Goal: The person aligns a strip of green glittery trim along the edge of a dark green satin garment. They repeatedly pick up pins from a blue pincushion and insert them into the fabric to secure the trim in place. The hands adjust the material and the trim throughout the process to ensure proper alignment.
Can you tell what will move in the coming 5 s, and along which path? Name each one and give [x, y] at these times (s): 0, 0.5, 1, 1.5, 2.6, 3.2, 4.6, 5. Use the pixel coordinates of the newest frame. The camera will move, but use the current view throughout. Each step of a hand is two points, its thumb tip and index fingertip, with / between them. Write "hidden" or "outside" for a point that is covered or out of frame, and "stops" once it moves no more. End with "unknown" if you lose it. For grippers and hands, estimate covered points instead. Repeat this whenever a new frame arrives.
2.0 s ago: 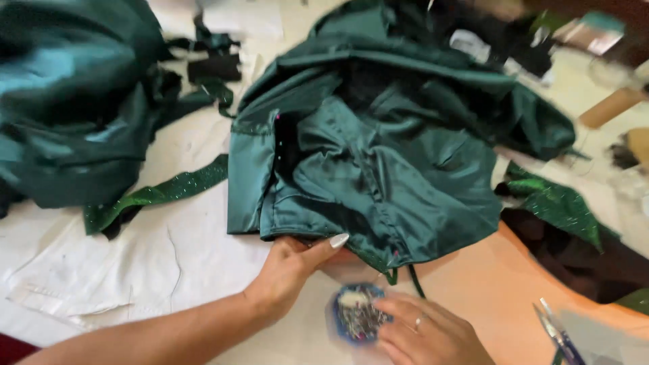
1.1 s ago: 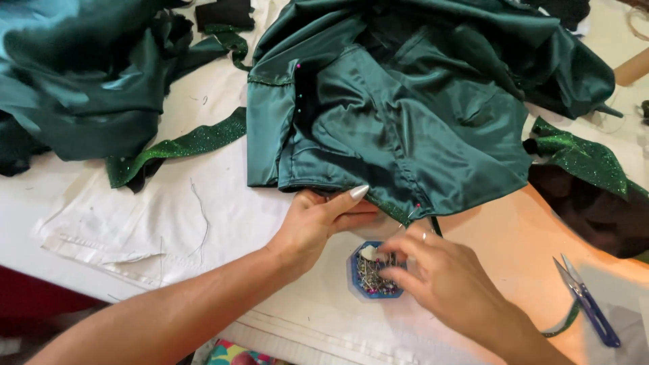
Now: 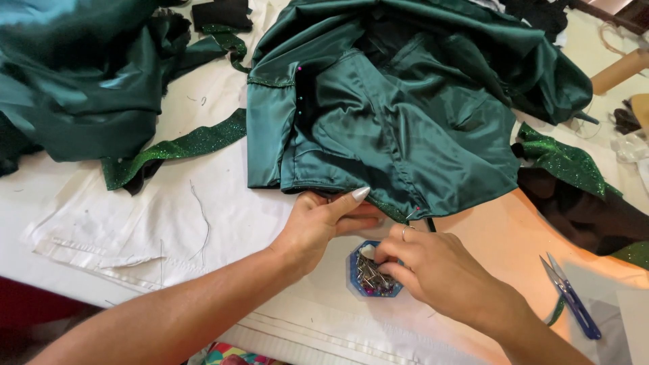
left hand: [365, 191]/[378, 206] [365, 191]/[378, 201] [364, 192]/[377, 200] [363, 193]/[375, 205] [360, 192]/[373, 195] [358, 192]/[371, 194] [366, 194]/[377, 196] [370, 197]/[377, 205]
right hand: [383, 268]/[383, 264] [389, 262]/[397, 264] [400, 256]/[387, 248] [370, 261]/[369, 247] [377, 188]/[383, 184] [376, 187]/[383, 183] [378, 178]/[384, 175] [377, 179]/[381, 178]

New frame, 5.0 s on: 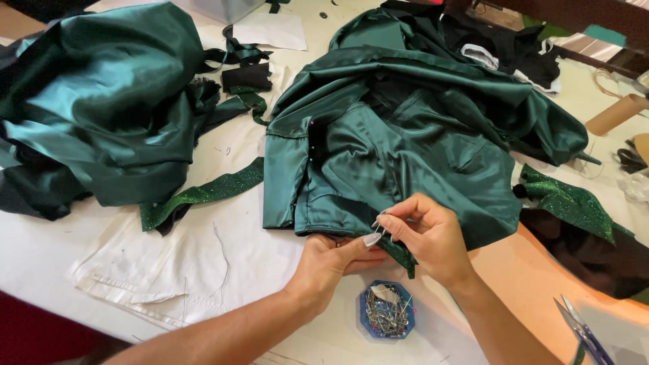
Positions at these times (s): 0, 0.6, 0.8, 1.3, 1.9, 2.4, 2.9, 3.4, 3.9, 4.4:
left hand: [376, 237]/[383, 245] [376, 238]/[382, 243] [376, 238]/[383, 243] [376, 240]/[384, 243] [374, 237]/[383, 243] [384, 243]/[395, 253] stops
right hand: [383, 220]/[387, 219] [383, 221]/[389, 223] [384, 221]/[388, 224] [382, 221]/[384, 225] [402, 215]/[400, 206] [389, 265]/[410, 249] [392, 254]/[403, 252] [391, 257]/[402, 249] [390, 253]/[401, 251] [399, 260]/[413, 246]

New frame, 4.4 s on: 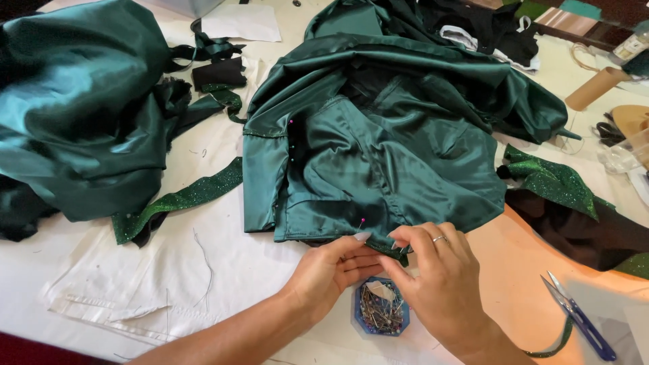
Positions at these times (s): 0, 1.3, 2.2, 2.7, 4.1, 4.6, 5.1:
right hand: [385, 253]/[397, 238] [381, 254]/[393, 233] [380, 254]/[391, 233] [382, 253]/[390, 234] [381, 237]/[395, 220] [383, 235]/[390, 215] [425, 316]/[412, 303]

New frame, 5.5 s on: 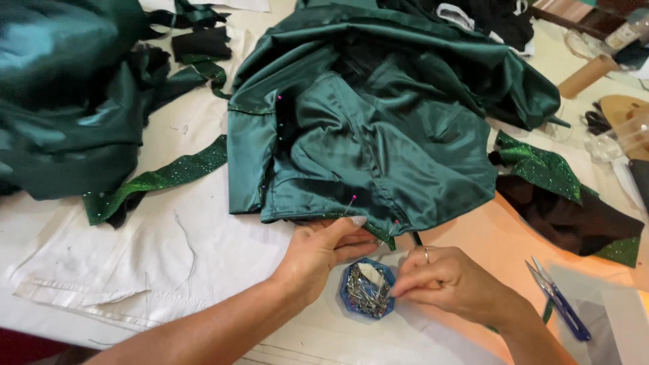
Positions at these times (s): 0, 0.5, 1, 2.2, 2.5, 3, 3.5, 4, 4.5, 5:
pink-headed sewing pin: [392, 294] [380, 212] [372, 212] [367, 213] [370, 207] [369, 208] [369, 210] [369, 212] stops
right hand: [400, 298]/[393, 296] [388, 217]/[388, 211] [379, 215]/[384, 211] [372, 214]/[377, 215] [375, 210]/[377, 206] [374, 204]/[369, 203] [374, 207]/[367, 208] [375, 209]/[370, 211] [379, 201]/[371, 208] [371, 203]/[372, 213]

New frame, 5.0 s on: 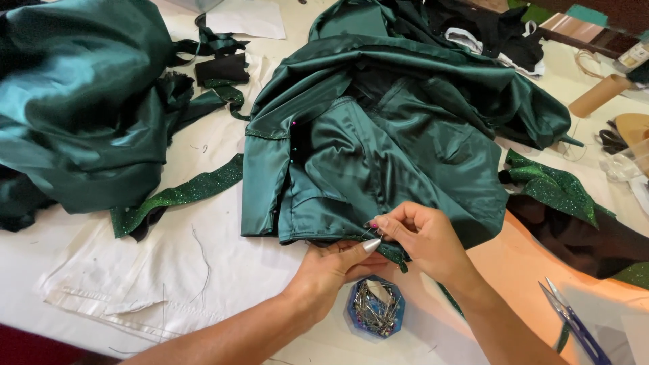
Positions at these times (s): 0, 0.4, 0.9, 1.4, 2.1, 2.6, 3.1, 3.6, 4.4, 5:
left hand: [375, 242]/[384, 240] [376, 240]/[385, 236] [375, 241]/[385, 237] [374, 243]/[384, 239] [371, 244]/[386, 250] [377, 256]/[389, 264] [382, 246]/[396, 258] [384, 269]/[396, 276] [386, 262]/[394, 272] [385, 261]/[394, 271]
right hand: [378, 221]/[379, 231] [386, 221]/[376, 229] [385, 223]/[380, 235] [382, 225]/[378, 237] [400, 220]/[387, 218] [404, 272]/[417, 254] [390, 259]/[403, 246] [391, 263]/[413, 255] [392, 261]/[407, 256] [393, 258]/[407, 257]

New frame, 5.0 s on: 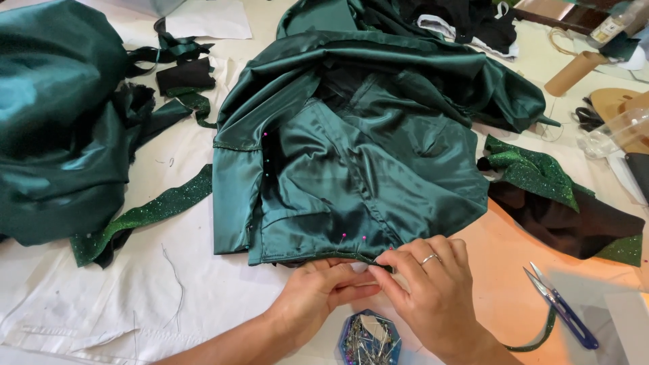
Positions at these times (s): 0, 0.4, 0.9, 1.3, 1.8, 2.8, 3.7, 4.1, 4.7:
dark green satin garment with glittery trim: [353, 140] [352, 140] [354, 141] [354, 141] [351, 141] [351, 143] [346, 137] [341, 134] [341, 134]
left hand: [364, 266]/[373, 275] [363, 266]/[374, 273] [364, 266]/[377, 273] [374, 267]/[385, 271] [363, 254]/[368, 268] [367, 258]/[377, 268] [352, 243]/[362, 256] outside/[366, 273] outside/[388, 285]
right hand: [371, 262]/[385, 261] [370, 261]/[385, 262] [374, 263]/[383, 265] [379, 260]/[381, 262] [395, 247]/[389, 246] [403, 281]/[404, 278] [391, 351]/[406, 345] [408, 360]/[409, 351] [413, 332]/[395, 317]

